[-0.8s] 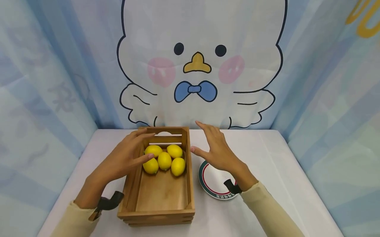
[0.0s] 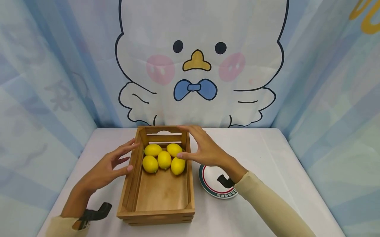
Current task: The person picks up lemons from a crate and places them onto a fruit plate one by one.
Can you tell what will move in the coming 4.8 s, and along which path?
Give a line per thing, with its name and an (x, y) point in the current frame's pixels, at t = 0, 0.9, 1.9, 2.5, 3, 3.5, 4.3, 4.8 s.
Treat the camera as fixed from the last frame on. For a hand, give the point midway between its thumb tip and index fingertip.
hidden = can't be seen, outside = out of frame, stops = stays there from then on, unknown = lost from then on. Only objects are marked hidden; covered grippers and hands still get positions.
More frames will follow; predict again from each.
right hand: (178, 141) (165, 150) (160, 157) (160, 158) (160, 160) (165, 163) (166, 165) (165, 167)

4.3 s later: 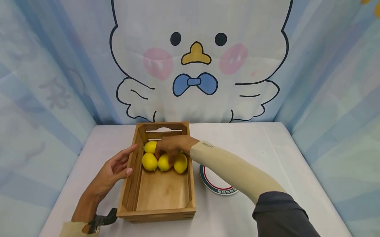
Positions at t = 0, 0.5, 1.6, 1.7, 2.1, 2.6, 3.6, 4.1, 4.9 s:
yellow lemon: (165, 163) (164, 164) (156, 164) (156, 164) (155, 165) (154, 164) (155, 156) (160, 152) (177, 144)
right hand: (166, 162) (165, 165) (158, 164) (157, 164) (156, 164) (155, 163) (158, 154) (163, 151) (180, 142)

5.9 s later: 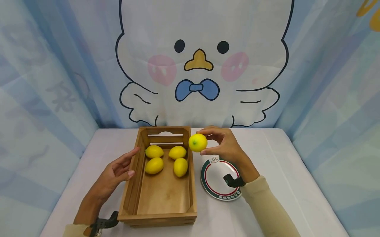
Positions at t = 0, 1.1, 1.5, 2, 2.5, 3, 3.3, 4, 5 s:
yellow lemon: (198, 143) (210, 148) (212, 151) (214, 156) (216, 159) (217, 161) stops
right hand: (200, 142) (212, 148) (213, 151) (215, 155) (216, 158) stops

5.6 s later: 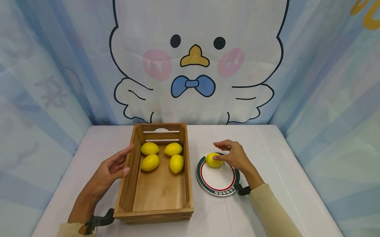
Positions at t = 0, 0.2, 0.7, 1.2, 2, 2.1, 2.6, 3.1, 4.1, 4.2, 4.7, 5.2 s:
right hand: (215, 150) (214, 149) (212, 146) (209, 143) (201, 139) (199, 138) (191, 140) (186, 142) (177, 148) (177, 148) (174, 154) (170, 159)

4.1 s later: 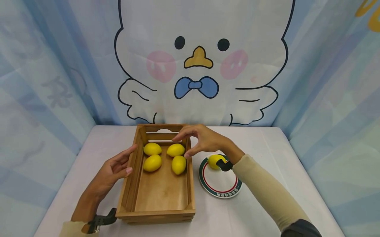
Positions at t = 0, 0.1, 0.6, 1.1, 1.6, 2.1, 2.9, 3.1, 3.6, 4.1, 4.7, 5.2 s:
yellow lemon: (179, 165) (179, 165) (179, 165) (179, 165) (179, 165) (179, 164) (179, 163) (179, 163) (178, 164) (173, 166) (171, 168) (167, 168)
right hand: (180, 149) (180, 149) (176, 155) (173, 160) (174, 163) (176, 165) (177, 164) (178, 164) (178, 166) (172, 168) (170, 169) (166, 168)

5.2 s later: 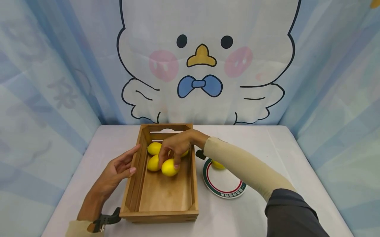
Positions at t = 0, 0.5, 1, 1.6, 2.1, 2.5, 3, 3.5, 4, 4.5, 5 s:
yellow lemon: (170, 168) (167, 168) (165, 167) (161, 160) (158, 156) (158, 150) (157, 143) (159, 136) (163, 131) (170, 129) (178, 127)
right hand: (169, 168) (166, 168) (164, 166) (161, 159) (160, 154) (159, 149) (159, 141) (161, 134) (165, 129) (172, 127) (180, 126)

